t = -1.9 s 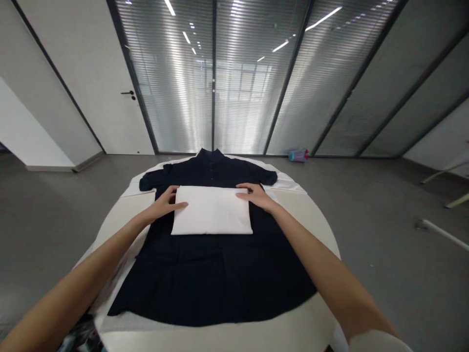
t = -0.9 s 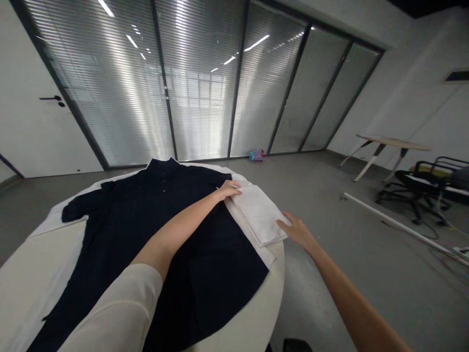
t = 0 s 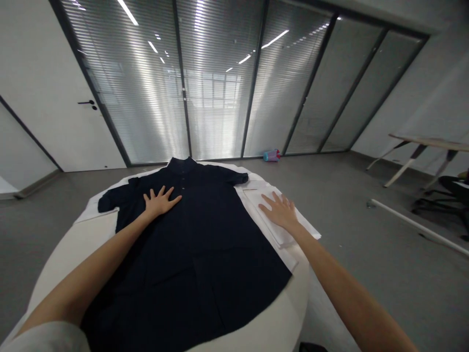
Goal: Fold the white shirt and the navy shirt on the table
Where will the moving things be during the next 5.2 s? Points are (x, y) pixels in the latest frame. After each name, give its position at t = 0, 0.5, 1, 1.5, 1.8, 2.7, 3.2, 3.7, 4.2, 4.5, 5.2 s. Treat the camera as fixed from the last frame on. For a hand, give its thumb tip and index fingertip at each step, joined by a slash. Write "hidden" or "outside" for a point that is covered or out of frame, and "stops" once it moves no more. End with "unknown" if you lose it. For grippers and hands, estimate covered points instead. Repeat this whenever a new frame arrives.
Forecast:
navy short-sleeved shirt: (188, 235) (188, 235) (188, 235) (188, 235) (188, 235) (181, 243) (182, 247) (184, 247) (184, 248) (184, 248) (183, 243)
left hand: (180, 197)/(171, 188) (174, 196)/(168, 189) (175, 226)/(175, 210) (135, 276)/(145, 251) outside/(84, 320) outside outside outside (106, 197)/(114, 196) (124, 189)/(120, 184) (97, 194)/(90, 194)
right hand: (259, 205)/(263, 196) (259, 204)/(262, 194) (206, 211)/(209, 198) (208, 218)/(209, 204) (235, 255)/(230, 239) (272, 266)/(267, 248) (273, 275)/(270, 268) (276, 278)/(275, 276) (220, 249)/(216, 236) (211, 267)/(204, 241) unknown

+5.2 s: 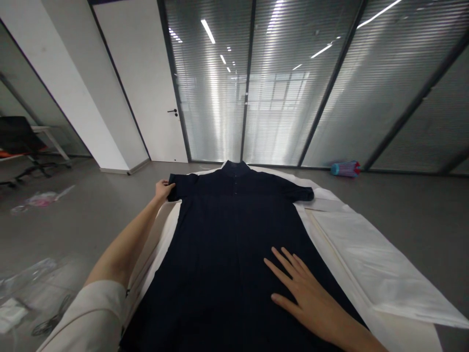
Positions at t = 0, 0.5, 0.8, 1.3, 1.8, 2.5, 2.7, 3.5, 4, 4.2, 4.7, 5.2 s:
left hand: (175, 185)/(171, 184) (175, 185)/(173, 184) (177, 187)/(171, 182) (179, 179)/(175, 177) (212, 202)/(212, 195) (211, 187)/(211, 185) (215, 192)/(214, 184) (215, 194)/(213, 185) (216, 193)/(213, 186) (216, 193)/(213, 185) (216, 194)/(214, 185) (218, 178)/(218, 176)

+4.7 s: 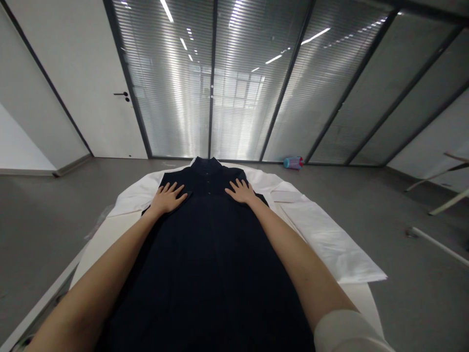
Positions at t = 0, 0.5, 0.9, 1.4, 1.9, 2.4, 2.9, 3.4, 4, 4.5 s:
left hand: (187, 195)/(183, 185) (188, 177)/(188, 175) (202, 159)/(198, 153) (201, 174)/(202, 172) (198, 176)/(201, 172) (201, 181)/(207, 177) (205, 184)/(209, 177) (210, 177)/(211, 171) (224, 201)/(230, 199) (219, 331)/(237, 291)
right hand: (225, 187)/(231, 181) (226, 189)/(230, 182) (226, 188)/(230, 182) (226, 188)/(231, 182) (218, 175)/(219, 167) (204, 174)/(210, 169) (208, 174)/(211, 171) (215, 192)/(214, 189) (229, 245)/(225, 228) (253, 243)/(250, 232)

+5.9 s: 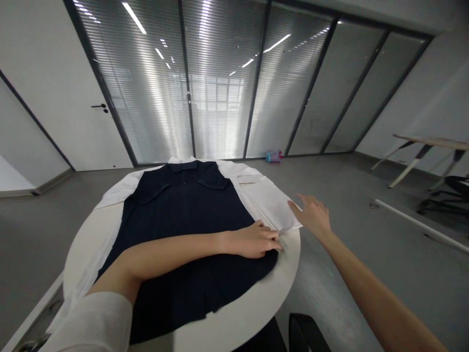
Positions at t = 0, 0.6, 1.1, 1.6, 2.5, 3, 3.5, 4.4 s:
navy short-sleeved shirt: (188, 228) (187, 230) (179, 229) (172, 233) (167, 225) (167, 225) (167, 225) (167, 235)
left hand: (265, 249)/(277, 250) (228, 260)/(229, 259) (193, 276)/(193, 275) (185, 292)/(176, 292) (198, 272)/(211, 259) (215, 273)/(224, 267) (174, 272)/(190, 273) (108, 219)/(114, 216)
right hand: (289, 201)/(295, 196) (218, 167)/(224, 170) (196, 163)/(200, 162) (186, 172)/(187, 170) (179, 172)/(186, 166) unknown

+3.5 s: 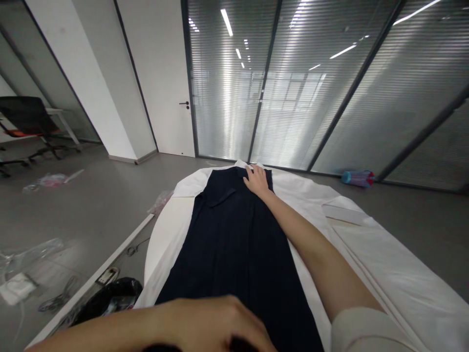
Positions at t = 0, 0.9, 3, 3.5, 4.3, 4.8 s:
navy short-sleeved shirt: (236, 248) (238, 265) (240, 244) (239, 244) (251, 248) (253, 250)
left hand: outside (187, 221)/(189, 216) (249, 177)/(247, 176) (245, 173)/(245, 170) (265, 206)/(266, 198) (261, 203)/(261, 192)
right hand: (244, 177)/(246, 167) (158, 350)/(159, 346) unknown

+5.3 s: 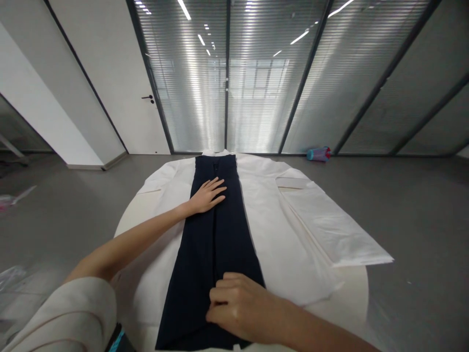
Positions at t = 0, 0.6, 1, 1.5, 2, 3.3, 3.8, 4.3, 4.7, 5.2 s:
navy short-sleeved shirt: (215, 230) (216, 229) (217, 229) (214, 233) (214, 233) (217, 202) (213, 200) stops
left hand: (224, 199)/(228, 190) (209, 225)/(215, 211) (219, 252)/(225, 222) (231, 334)/(253, 283) (152, 308)/(189, 305) (198, 215)/(193, 196) (211, 229)/(214, 213) (207, 178)/(210, 177) (220, 157)/(219, 153) (221, 158)/(219, 154)
right hand: (210, 317)/(216, 321) (210, 322)/(211, 316) (209, 331)/(206, 316) (236, 275)/(225, 277) (279, 307)/(248, 302) (243, 215)/(245, 213) (220, 229)/(220, 209) (217, 234)/(218, 213) (217, 233)/(218, 212) (221, 229)/(220, 213)

